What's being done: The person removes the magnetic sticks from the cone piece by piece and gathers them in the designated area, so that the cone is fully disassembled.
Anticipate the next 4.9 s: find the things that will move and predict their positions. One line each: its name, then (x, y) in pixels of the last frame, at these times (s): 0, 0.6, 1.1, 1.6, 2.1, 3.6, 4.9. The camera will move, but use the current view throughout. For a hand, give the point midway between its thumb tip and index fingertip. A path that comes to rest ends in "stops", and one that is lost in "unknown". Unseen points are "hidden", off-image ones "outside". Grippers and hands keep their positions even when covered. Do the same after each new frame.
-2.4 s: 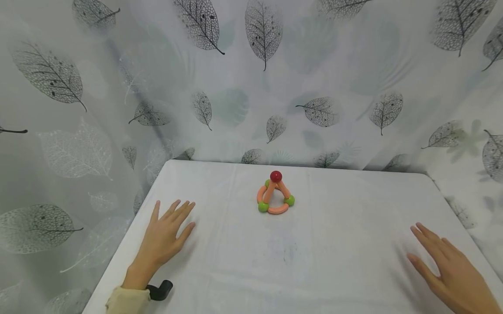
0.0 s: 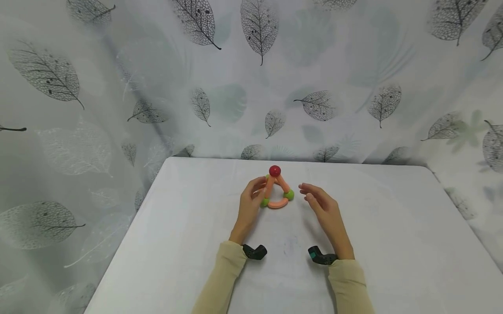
red magnetic ball: (275, 171) (278, 174) (283, 186) (283, 189) (282, 189) (281, 187) (310, 182)
straight orange magnetic stick: (283, 184) (285, 188) hidden hidden hidden hidden (289, 203)
straight orange magnetic stick: (269, 188) (271, 189) (276, 205) stops
orange ring with green balls: (275, 194) (278, 197) (281, 210) stops
left hand: (269, 183) (276, 185) (282, 196) (283, 201) (283, 201) (282, 203) (282, 207)
right hand: (306, 190) (292, 181) (282, 187) (281, 192) (280, 192) (280, 188) (309, 183)

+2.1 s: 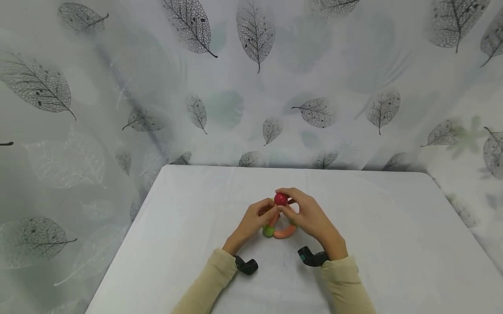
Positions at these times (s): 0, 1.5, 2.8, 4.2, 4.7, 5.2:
red magnetic ball: (281, 199) (279, 197) (309, 190) (312, 206) stops
left hand: (281, 210) (281, 212) (281, 216) (275, 226) (273, 228) (272, 230)
right hand: (279, 201) (279, 197) (308, 191) (313, 206) (314, 203) (293, 212)

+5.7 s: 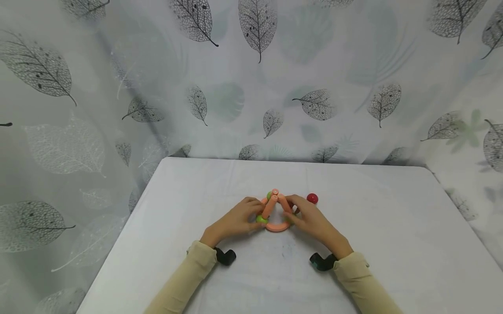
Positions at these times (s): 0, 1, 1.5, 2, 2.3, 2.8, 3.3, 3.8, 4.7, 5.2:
straight orange magnetic stick: (284, 204) (295, 206) (298, 206) (300, 211) (299, 212) (300, 213) (300, 214) (300, 213) (298, 217) (312, 207)
straight orange magnetic stick: (270, 206) (264, 202) (259, 199) stops
orange ring with green balls: (275, 215) (271, 210) (266, 206) stops
left hand: (268, 222) (263, 218) (259, 213) (258, 211) (255, 204) (274, 210) (293, 216) (289, 211) (288, 213) (287, 218)
right hand: (284, 209) (295, 208) (304, 207) (306, 212) (305, 213) (303, 215) (301, 214) (301, 214) (300, 220) (315, 209)

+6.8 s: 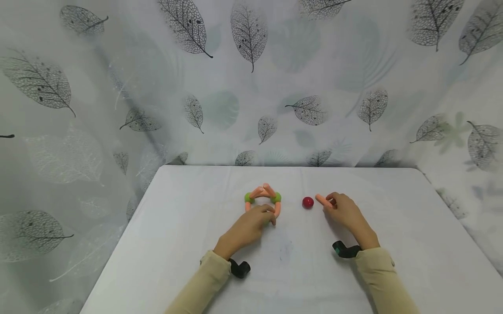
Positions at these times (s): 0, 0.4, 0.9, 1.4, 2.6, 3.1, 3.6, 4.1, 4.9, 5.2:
straight orange magnetic stick: (270, 191) (272, 196) (274, 201) (272, 205) (279, 211) (279, 209) (278, 211) (284, 207) (303, 193) (314, 189)
left hand: (268, 224) (262, 224) (261, 226) (270, 228) (275, 217) (276, 217) (276, 218) stops
right hand: (329, 204) (318, 194) (282, 207) (275, 212) (275, 215) (279, 210) (277, 214) (283, 210) (305, 194) (316, 189)

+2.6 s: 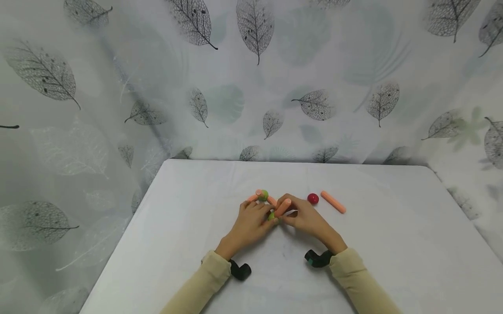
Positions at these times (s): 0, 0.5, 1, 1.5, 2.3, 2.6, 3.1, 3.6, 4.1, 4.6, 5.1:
straight orange magnetic stick: (283, 208) (283, 206) (282, 208) (289, 204) (308, 190) (320, 186) (337, 183) (344, 188) (344, 192) stops
left hand: (279, 214) (281, 214) (280, 215) (280, 216) (280, 217) (279, 218) (277, 220) (277, 221) (278, 222) (277, 225) (270, 222)
right hand: (279, 212) (283, 207) (281, 210) (288, 206) (310, 191) (322, 186) (339, 183) (348, 188) (346, 192) stops

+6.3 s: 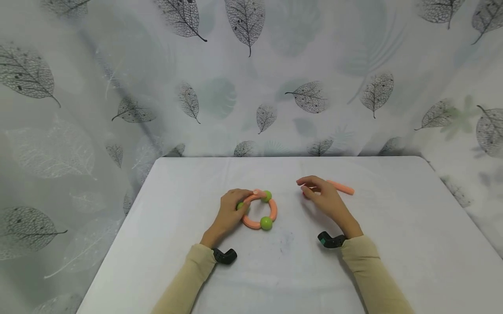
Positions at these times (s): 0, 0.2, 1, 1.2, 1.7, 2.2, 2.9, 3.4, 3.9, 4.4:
straight orange magnetic stick: (259, 194) (259, 194) (259, 193) (259, 193) (261, 194) (267, 192) (272, 188) (289, 192) (297, 201) (296, 205)
right hand: (303, 185) (291, 186) (266, 196) (265, 197) (266, 198) (268, 198) (273, 196) (292, 198) (307, 205) (307, 209)

